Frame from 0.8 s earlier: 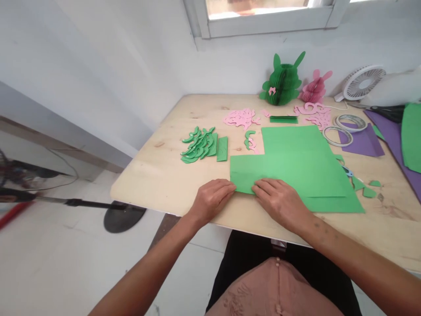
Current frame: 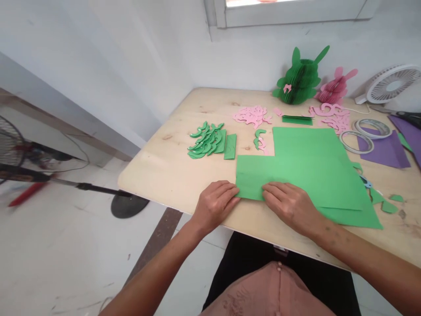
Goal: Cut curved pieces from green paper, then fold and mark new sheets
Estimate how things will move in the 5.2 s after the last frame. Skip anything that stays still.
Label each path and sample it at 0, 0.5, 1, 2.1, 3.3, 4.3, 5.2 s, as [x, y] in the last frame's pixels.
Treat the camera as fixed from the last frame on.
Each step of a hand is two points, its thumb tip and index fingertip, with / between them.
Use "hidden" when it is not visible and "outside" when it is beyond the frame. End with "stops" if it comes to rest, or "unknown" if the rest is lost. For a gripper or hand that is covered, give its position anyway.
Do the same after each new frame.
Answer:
left hand: [238, 198]/[241, 192] [235, 200]/[238, 192] [235, 200]/[239, 195] [231, 200]/[236, 194] [230, 196]/[234, 186] [242, 183]/[236, 189] [244, 184]/[235, 189]

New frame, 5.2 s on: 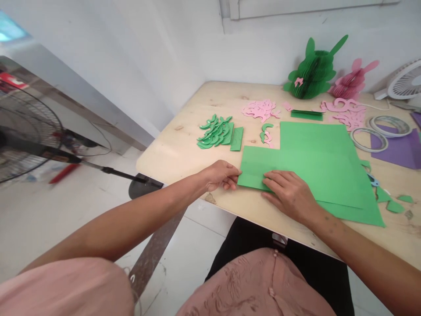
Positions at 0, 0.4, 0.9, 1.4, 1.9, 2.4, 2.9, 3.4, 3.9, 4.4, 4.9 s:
left hand: [247, 174]/[238, 178] [247, 174]/[238, 178] [246, 174]/[238, 178] [246, 174]/[239, 178] [246, 173]/[239, 178] [245, 174]/[238, 178] [246, 174]/[237, 177] [248, 175]/[237, 177] [249, 175]/[237, 177] [250, 189]/[254, 178] [242, 183]/[248, 181]

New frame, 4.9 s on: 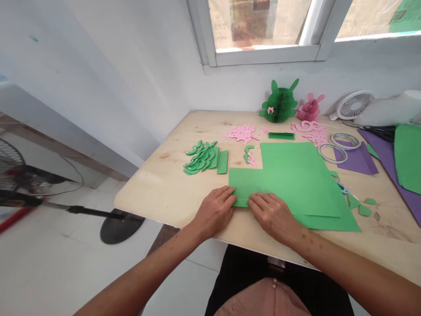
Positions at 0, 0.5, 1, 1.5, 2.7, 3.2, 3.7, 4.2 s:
long green paper sheet: [282, 190] [279, 189] [277, 188] [276, 183] [274, 176] [271, 174] stops
left hand: [231, 206]/[237, 203] [227, 203]/[235, 201] [225, 200]/[234, 198] [224, 194]/[232, 196] [221, 190]/[231, 190] [222, 192]/[230, 189] [222, 191]/[230, 188] [219, 187]/[229, 185]
right hand: [256, 208]/[250, 207] [255, 206]/[249, 202] [262, 203]/[254, 196] [264, 199]/[256, 196] [264, 188]/[255, 190] [266, 184]/[253, 188] [267, 184]/[251, 186] [262, 181]/[256, 191]

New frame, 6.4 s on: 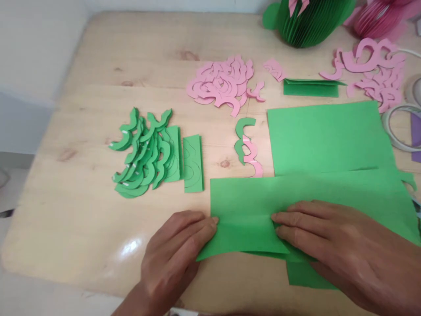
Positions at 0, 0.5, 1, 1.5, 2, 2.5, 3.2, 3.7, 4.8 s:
long green paper sheet: [309, 215] [308, 215] [306, 217] [312, 221] [308, 226] [308, 238] [318, 246] [319, 248] [324, 258]
right hand: [310, 239]/[273, 240] [307, 247]/[271, 233] [300, 254]/[270, 239] [303, 263]/[270, 240] [302, 274]/[282, 262] [299, 283]/[282, 271] [295, 270]/[279, 269] [294, 273]/[279, 271] [294, 280]/[275, 274]

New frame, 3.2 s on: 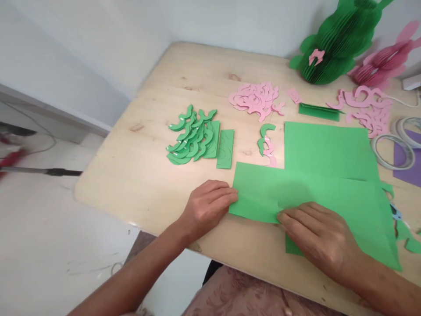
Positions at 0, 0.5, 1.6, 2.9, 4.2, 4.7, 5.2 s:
left hand: [228, 199]/[239, 202] [228, 202]/[241, 202] [230, 216]/[232, 211] [226, 216]/[231, 215] [227, 215]/[236, 214] [230, 218]/[234, 215] [227, 210]/[240, 210]
right hand: [290, 226]/[279, 224] [289, 226]/[279, 225] [289, 229]/[276, 228] [285, 228]/[275, 227] [281, 224]/[283, 235] stops

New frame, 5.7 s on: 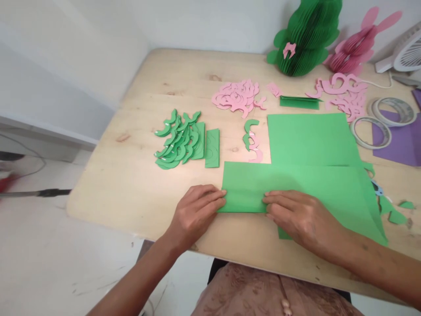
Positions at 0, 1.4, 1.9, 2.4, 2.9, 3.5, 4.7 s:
long green paper sheet: [296, 193] [294, 192] [295, 192] [295, 190] [294, 185] [292, 181] [291, 176]
left hand: [216, 205]/[228, 204] [216, 203]/[228, 201] [216, 204]/[229, 202] [215, 202]/[227, 200] [215, 194]/[228, 193] [217, 188]/[228, 188] [217, 186]/[224, 184]
right hand: [272, 212]/[272, 222] [275, 210]/[269, 211] [277, 210]/[269, 211] [277, 207]/[269, 211] [276, 202]/[273, 213] [272, 201]/[274, 210] [272, 195]/[273, 205]

